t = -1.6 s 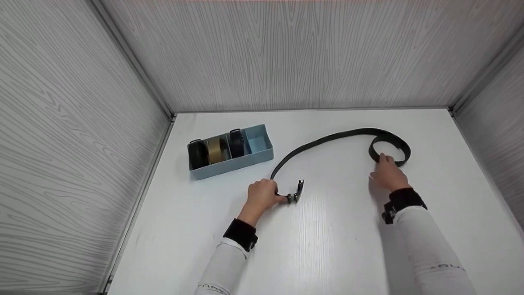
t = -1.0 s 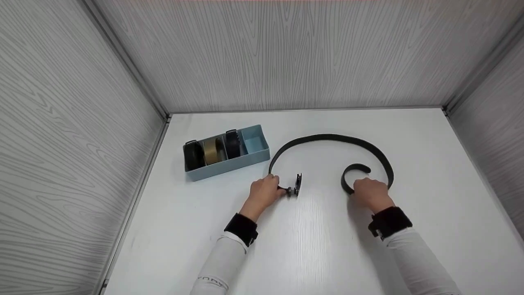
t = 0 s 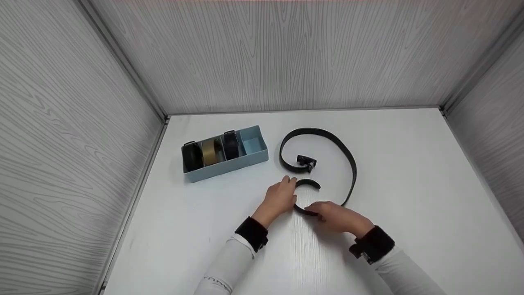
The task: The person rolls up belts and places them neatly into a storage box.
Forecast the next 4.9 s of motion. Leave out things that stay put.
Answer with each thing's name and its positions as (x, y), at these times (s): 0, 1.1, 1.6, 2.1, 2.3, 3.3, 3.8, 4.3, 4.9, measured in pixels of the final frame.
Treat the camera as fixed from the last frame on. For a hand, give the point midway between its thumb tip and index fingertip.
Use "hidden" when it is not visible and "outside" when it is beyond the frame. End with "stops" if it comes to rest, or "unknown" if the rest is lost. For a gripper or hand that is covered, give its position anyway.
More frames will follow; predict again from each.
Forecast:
left hand: (292, 184) (284, 184) (296, 193) (295, 193) (296, 193) (293, 205) (296, 210) (295, 205) (294, 205)
right hand: (311, 209) (314, 204) (311, 203) (315, 214) (316, 210) (329, 199) (329, 198) (309, 201) (307, 204)

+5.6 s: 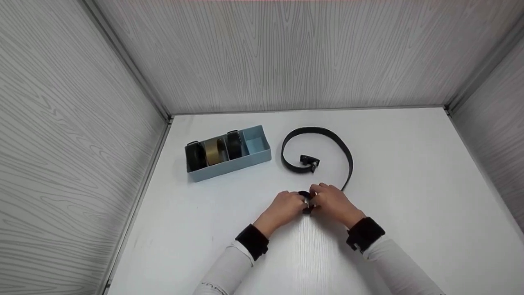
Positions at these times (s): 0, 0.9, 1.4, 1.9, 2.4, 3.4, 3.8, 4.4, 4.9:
black leather belt: (341, 144) (340, 147) (340, 147) (340, 152) (340, 155) (339, 161) (337, 165) (338, 169) (335, 175)
left hand: (300, 204) (297, 204) (298, 204) (296, 204) (297, 202) (296, 202) (297, 199) (294, 190) (293, 192)

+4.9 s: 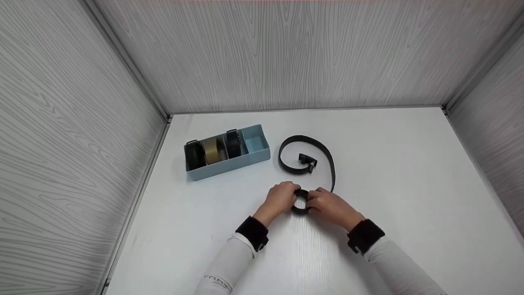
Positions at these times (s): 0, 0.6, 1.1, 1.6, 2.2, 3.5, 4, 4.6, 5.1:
black leather belt: (333, 174) (330, 180) (328, 183) (326, 185) (325, 185) (303, 222) (301, 216) (297, 208) (297, 213)
left hand: (292, 191) (292, 192) (287, 193) (289, 190) (289, 192) (287, 193) (280, 189) (270, 184) (268, 184)
right hand: (305, 205) (303, 209) (302, 207) (300, 206) (298, 211) (305, 204) (343, 190) (370, 173) (354, 173)

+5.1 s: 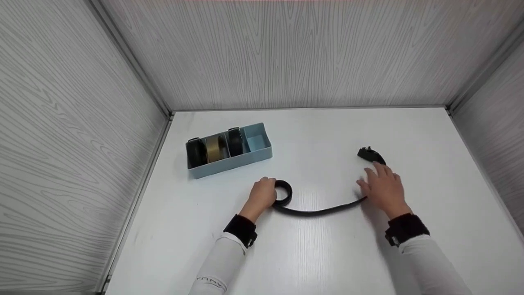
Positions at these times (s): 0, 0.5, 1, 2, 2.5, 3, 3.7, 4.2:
left hand: (270, 183) (274, 184) (286, 188) stops
right hand: (356, 173) (302, 209) (297, 201) (302, 203) (301, 206) stops

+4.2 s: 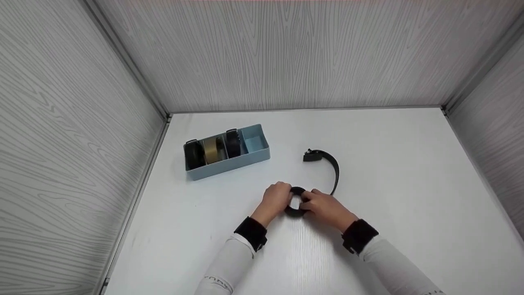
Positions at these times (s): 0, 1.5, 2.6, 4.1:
right hand: (299, 208) (301, 210) (303, 209) (307, 197)

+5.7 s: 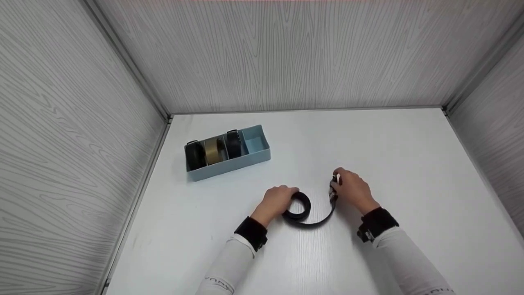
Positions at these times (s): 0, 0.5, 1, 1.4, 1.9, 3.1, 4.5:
black leather belt: (300, 216) (299, 216) (296, 214) (296, 211) (298, 206) (299, 208) (301, 194)
right hand: (329, 176) (307, 219) (304, 202) (302, 206) (302, 205) (305, 200) (307, 196)

